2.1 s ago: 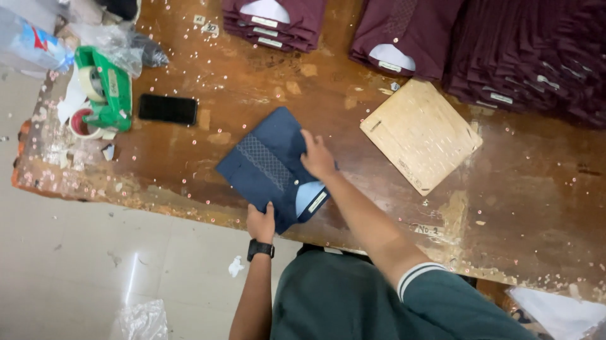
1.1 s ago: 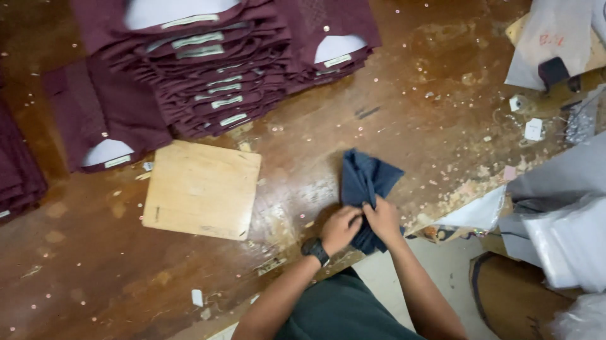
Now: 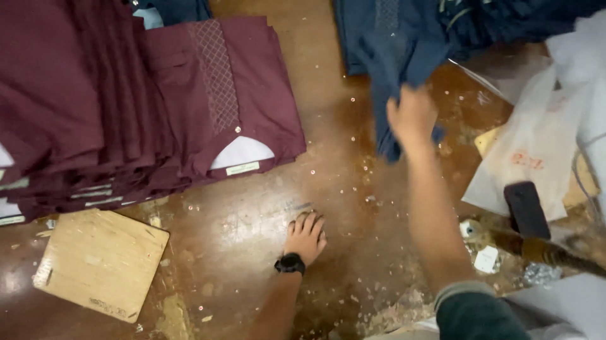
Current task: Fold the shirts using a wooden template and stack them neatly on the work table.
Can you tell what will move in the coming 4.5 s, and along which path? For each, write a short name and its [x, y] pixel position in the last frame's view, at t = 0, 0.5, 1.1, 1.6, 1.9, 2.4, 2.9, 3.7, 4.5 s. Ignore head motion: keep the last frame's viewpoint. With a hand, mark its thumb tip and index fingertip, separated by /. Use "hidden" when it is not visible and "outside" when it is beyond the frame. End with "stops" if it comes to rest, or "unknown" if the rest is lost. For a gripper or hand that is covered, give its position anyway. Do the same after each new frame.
navy blue shirt: [402, 76] [393, 11] [382, 34] hidden hidden hidden hidden hidden hidden
left hand: [324, 233]/[323, 219] [324, 233]/[323, 218] [319, 240]/[319, 225] outside outside outside outside outside outside
right hand: [393, 101]/[402, 101] [392, 14]/[413, 4] [309, 307]/[313, 284] outside outside outside outside outside outside

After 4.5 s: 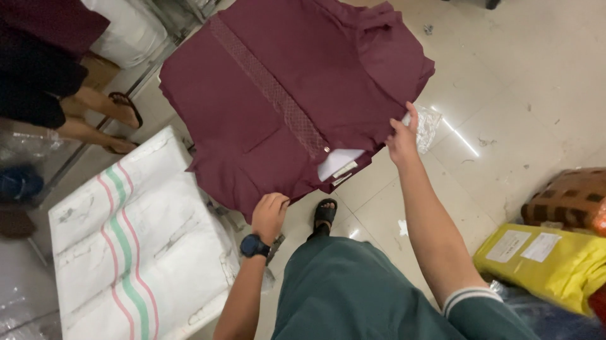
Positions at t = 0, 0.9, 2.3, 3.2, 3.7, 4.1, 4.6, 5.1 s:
maroon short-sleeved shirt: [284, 99] outside outside outside stops
left hand: [288, 202]/[287, 200] outside outside outside outside outside outside outside
right hand: [391, 119]/[406, 105] outside outside outside outside unknown

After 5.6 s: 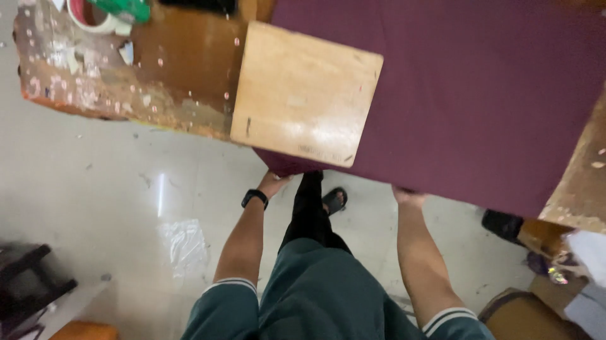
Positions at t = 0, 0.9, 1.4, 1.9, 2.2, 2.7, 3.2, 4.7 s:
maroon short-sleeved shirt: [426, 94] [448, 103] [441, 95] [441, 95] [438, 89] [425, 125] [439, 126] [426, 141]
left hand: [294, 180]/[282, 182] [313, 95]/[301, 78] [374, 146]/[382, 125] outside outside [293, 109]/[289, 106] [395, 129]/[397, 108] [531, 205]/[540, 188]
right hand: [433, 187]/[419, 180] [505, 185]/[524, 181] [482, 173]/[504, 161] [571, 66]/[592, 41] [590, 26]/[598, 8] [554, 176]/[560, 162] [483, 175]/[501, 154] [569, 126]/[572, 107]

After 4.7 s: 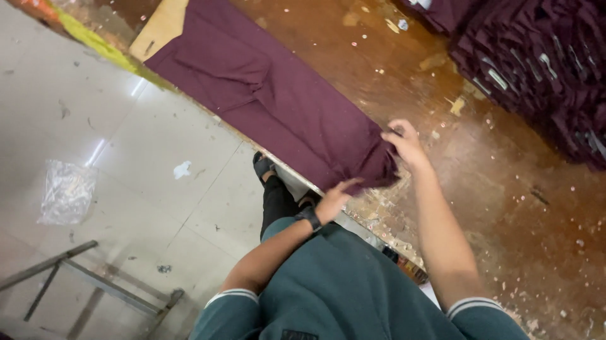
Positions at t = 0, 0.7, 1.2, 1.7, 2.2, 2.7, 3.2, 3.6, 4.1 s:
square wooden template board: [161, 26] [161, 26] [161, 26] [157, 11] [208, 36] [241, 92] [250, 93] [359, 145] [334, 65]
maroon short-sleeved shirt: [275, 99] [245, 82] [158, 17] [139, 4] outside [194, 26] [210, 18] [223, 29] [214, 13]
left hand: [347, 194]/[357, 183] [305, 181]/[288, 148] [184, 71]/[201, 77] [141, 49]/[142, 65] [157, 67]/[153, 60] [199, 97]/[198, 96] [194, 82]/[191, 88] [199, 85]/[196, 88] [194, 84]/[190, 87]
right hand: [383, 134]/[390, 123] [338, 151]/[330, 143] [184, 21]/[196, 21] outside outside [286, 63]/[287, 47] [276, 110]/[276, 115] [409, 154]/[415, 158] [270, 35]/[287, 26]

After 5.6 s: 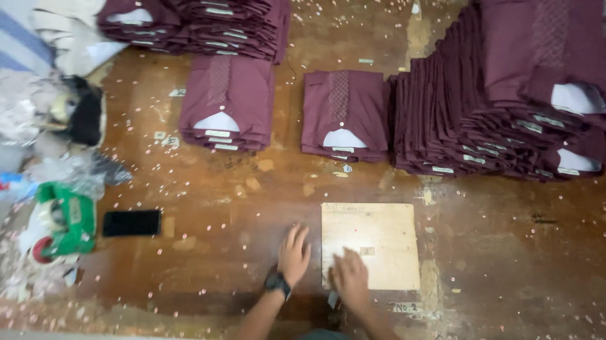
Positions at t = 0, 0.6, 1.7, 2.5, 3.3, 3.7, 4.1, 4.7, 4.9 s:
maroon short-sleeved shirt: outside outside outside [244, 236] [469, 294] [440, 200] [429, 221] stops
left hand: [310, 246]/[310, 229] [269, 258]/[271, 242] outside [195, 250]/[197, 246] [348, 213]/[343, 212] [337, 146]/[339, 135] [410, 150]/[418, 137] [435, 189]/[444, 177] [437, 264]/[449, 255]
right hand: [335, 268]/[334, 255] [309, 240]/[312, 228] outside [325, 335]/[337, 318] [560, 278]/[576, 270] [432, 159]/[450, 154] [481, 284]/[503, 296] [481, 329]/[498, 332] outside

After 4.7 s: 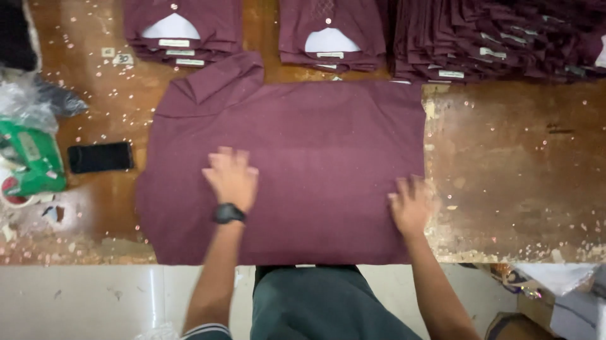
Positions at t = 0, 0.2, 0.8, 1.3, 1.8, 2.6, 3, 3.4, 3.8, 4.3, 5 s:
square wooden template board: hidden hidden [454, 156] [451, 149] [211, 187] [200, 176] stops
maroon short-sleeved shirt: [289, 172] [289, 172] [289, 172] [289, 172] [289, 172] [289, 172] [297, 182] [292, 197] [296, 169] [287, 168] [296, 156]
left hand: [249, 167]/[240, 151] [321, 206]/[320, 188] [324, 215]/[323, 195] [225, 227]/[223, 216] [120, 241]/[114, 227] [115, 272]/[119, 270] [199, 296]/[195, 282] [146, 293]/[133, 277] [166, 198]/[148, 188] [224, 223]/[227, 205] [176, 100]/[150, 86]
right hand: [396, 190]/[406, 177] [418, 181]/[421, 183] [477, 186]/[482, 190] [504, 199]/[507, 191] [231, 224]/[235, 220] [384, 271]/[396, 277] [342, 273]/[331, 257] [403, 289]/[407, 279] [366, 221]/[384, 213] [296, 231]/[302, 213] [380, 98]/[379, 81]

